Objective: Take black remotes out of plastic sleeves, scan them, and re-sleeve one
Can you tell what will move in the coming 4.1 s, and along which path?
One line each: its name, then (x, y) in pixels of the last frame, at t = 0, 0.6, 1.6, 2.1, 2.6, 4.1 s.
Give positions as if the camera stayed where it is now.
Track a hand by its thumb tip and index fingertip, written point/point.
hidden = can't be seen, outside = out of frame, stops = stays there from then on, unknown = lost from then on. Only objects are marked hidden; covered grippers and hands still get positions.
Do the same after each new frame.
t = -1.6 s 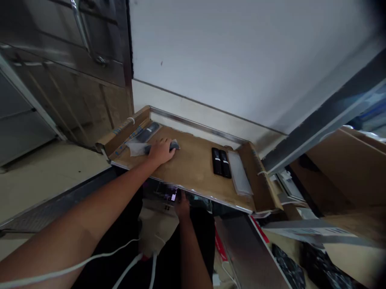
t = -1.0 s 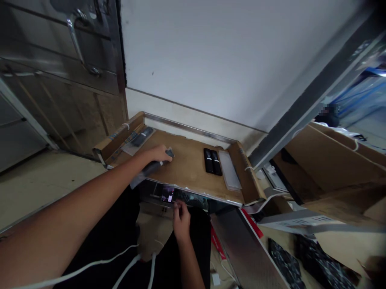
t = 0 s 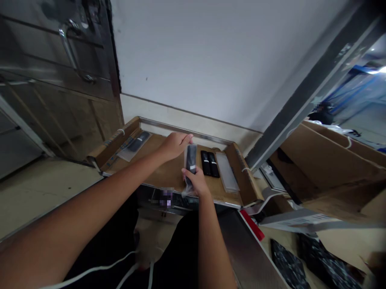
black remote with white label: (191, 164) (193, 164) (196, 157) (202, 158) (197, 156) (193, 159)
translucent plastic sleeve: (190, 167) (192, 168) (194, 161) (200, 163) (195, 159) (192, 161)
left hand: (193, 135)/(191, 145) (197, 145)/(187, 154) unknown
right hand: (182, 168)/(187, 171) (183, 169)/(188, 170) (187, 167)/(191, 168) (190, 168)/(194, 170) (188, 166)/(191, 167) (184, 171)/(187, 166)

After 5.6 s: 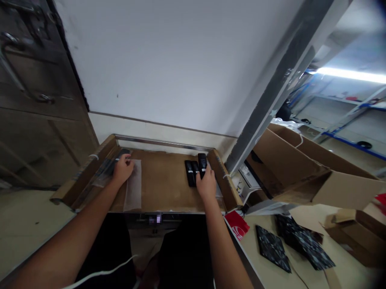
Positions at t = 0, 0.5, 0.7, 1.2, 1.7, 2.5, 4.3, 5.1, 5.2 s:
black remote with white label: (203, 165) (182, 167) (182, 168) (183, 172) stops
translucent plastic sleeve: (133, 185) (134, 185) (135, 186) (134, 181) (145, 172) (208, 173) (209, 178) stops
black remote with white label: (117, 161) (117, 161) (117, 161) (117, 161) (117, 161) (117, 161) (148, 252) (150, 253) (151, 253)
translucent plastic sleeve: (110, 169) (110, 169) (110, 169) (110, 169) (110, 169) (110, 169) (144, 242) (147, 244) (149, 245)
left hand: (132, 162)/(131, 156) (133, 162)/(133, 158) (133, 162)/(133, 158) (126, 164)/(130, 163) (127, 162)/(129, 158) (131, 162)/(132, 159) (150, 252)/(151, 242) (144, 234)/(147, 238) (145, 234)/(148, 233)
right hand: (199, 173)/(206, 164) (181, 174)/(185, 165) (181, 175)/(183, 168) (147, 183)/(142, 178) (159, 183)/(156, 181) (211, 184)/(218, 181) (142, 274)/(143, 262) (138, 287)/(143, 268) (138, 288)/(143, 269)

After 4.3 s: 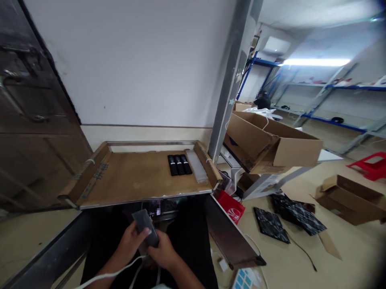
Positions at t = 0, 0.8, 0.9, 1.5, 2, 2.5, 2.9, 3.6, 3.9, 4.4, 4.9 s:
black remote with white label: (147, 229) (150, 230) (151, 230) (148, 231) (147, 232) (150, 234) (174, 219) (165, 158) stops
translucent plastic sleeve: (145, 226) (148, 228) (149, 228) (147, 232) (147, 232) (140, 214) (141, 180) (141, 178) (141, 179) (141, 179) (140, 173)
left hand: (148, 225)/(149, 222) (142, 213)/(145, 219) (142, 214)/(146, 216) (148, 211)/(142, 220) (149, 210)/(141, 220) (139, 182)/(130, 192) (130, 159)/(127, 165) (128, 160)/(125, 166) (128, 160)/(126, 166) (128, 159)/(126, 165) (124, 157)/(123, 163)
right hand: (145, 249)/(145, 241) (143, 258)/(147, 247) (142, 258)/(146, 248) (142, 259)/(146, 252) (144, 260)/(148, 246) (147, 263)/(154, 242) (168, 239)/(173, 222) (168, 171)/(168, 162) (167, 172)/(168, 163) (160, 173)/(158, 167) (156, 176)/(156, 175)

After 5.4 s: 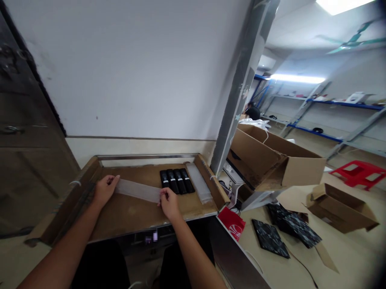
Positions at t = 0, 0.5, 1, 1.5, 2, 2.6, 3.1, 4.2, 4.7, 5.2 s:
black remote with white label: (165, 180) (165, 180) (165, 180) (164, 180) (158, 181) (156, 186) (156, 192) (160, 197) (157, 200) (154, 201)
translucent plastic sleeve: (138, 190) (141, 187) (129, 194) (123, 191) (123, 191) (120, 191) (117, 197) (111, 200) stops
left hand: (119, 177)/(117, 180) (112, 175)/(110, 176) (147, 200)/(152, 183) (143, 189)/(143, 184) (144, 190)/(143, 183) (140, 188)/(141, 181) (138, 194)/(140, 184) (134, 194)/(135, 185) (138, 195)/(138, 188) (146, 202)/(146, 192)
right hand: (161, 194)/(159, 194) (160, 192)/(160, 187) (157, 192)/(154, 191) (161, 194)/(162, 184) (159, 193)/(156, 182) (155, 196)/(161, 181) (158, 199)/(160, 193) (163, 198)/(164, 196) (160, 201)/(161, 198) (158, 200)/(159, 197)

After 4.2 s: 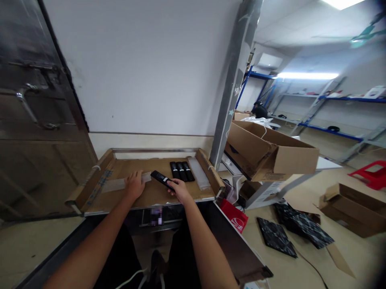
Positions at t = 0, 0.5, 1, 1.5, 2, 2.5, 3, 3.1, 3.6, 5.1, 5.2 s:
black remote with white label: (163, 180) (161, 182) (158, 184) (156, 185) (156, 184) (158, 182) (161, 180) (161, 180) (153, 179) (148, 176) (147, 177)
translucent plastic sleeve: (124, 183) (125, 183) (125, 182) (123, 183) (130, 177) (134, 176) (144, 176) (145, 175) (153, 179) stops
left hand: (142, 179)/(143, 172) (145, 181)/(145, 175) (152, 186)/(152, 178) (146, 181)/(147, 181) (149, 180)/(151, 182) (151, 178)/(152, 181) (160, 177)/(160, 180) (160, 178)/(161, 180) (168, 183)/(169, 185) (150, 176)/(152, 172) (149, 176)/(152, 172)
right hand: (166, 182)/(168, 181) (163, 184)/(164, 184) (162, 183)/(163, 183) (159, 184)/(159, 184) (161, 183)/(161, 182) (164, 181)/(163, 181) (167, 184)/(166, 182) (165, 185)/(164, 183) (163, 185)/(167, 183) (164, 184)/(162, 185) (165, 184)/(163, 184)

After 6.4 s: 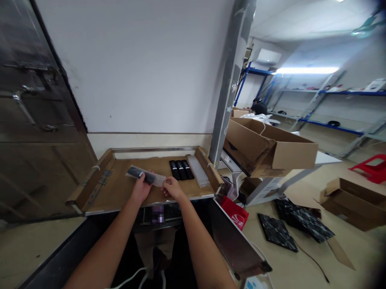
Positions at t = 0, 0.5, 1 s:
right hand: (163, 185)/(165, 181) (158, 189)/(159, 189) (160, 187)/(163, 188)

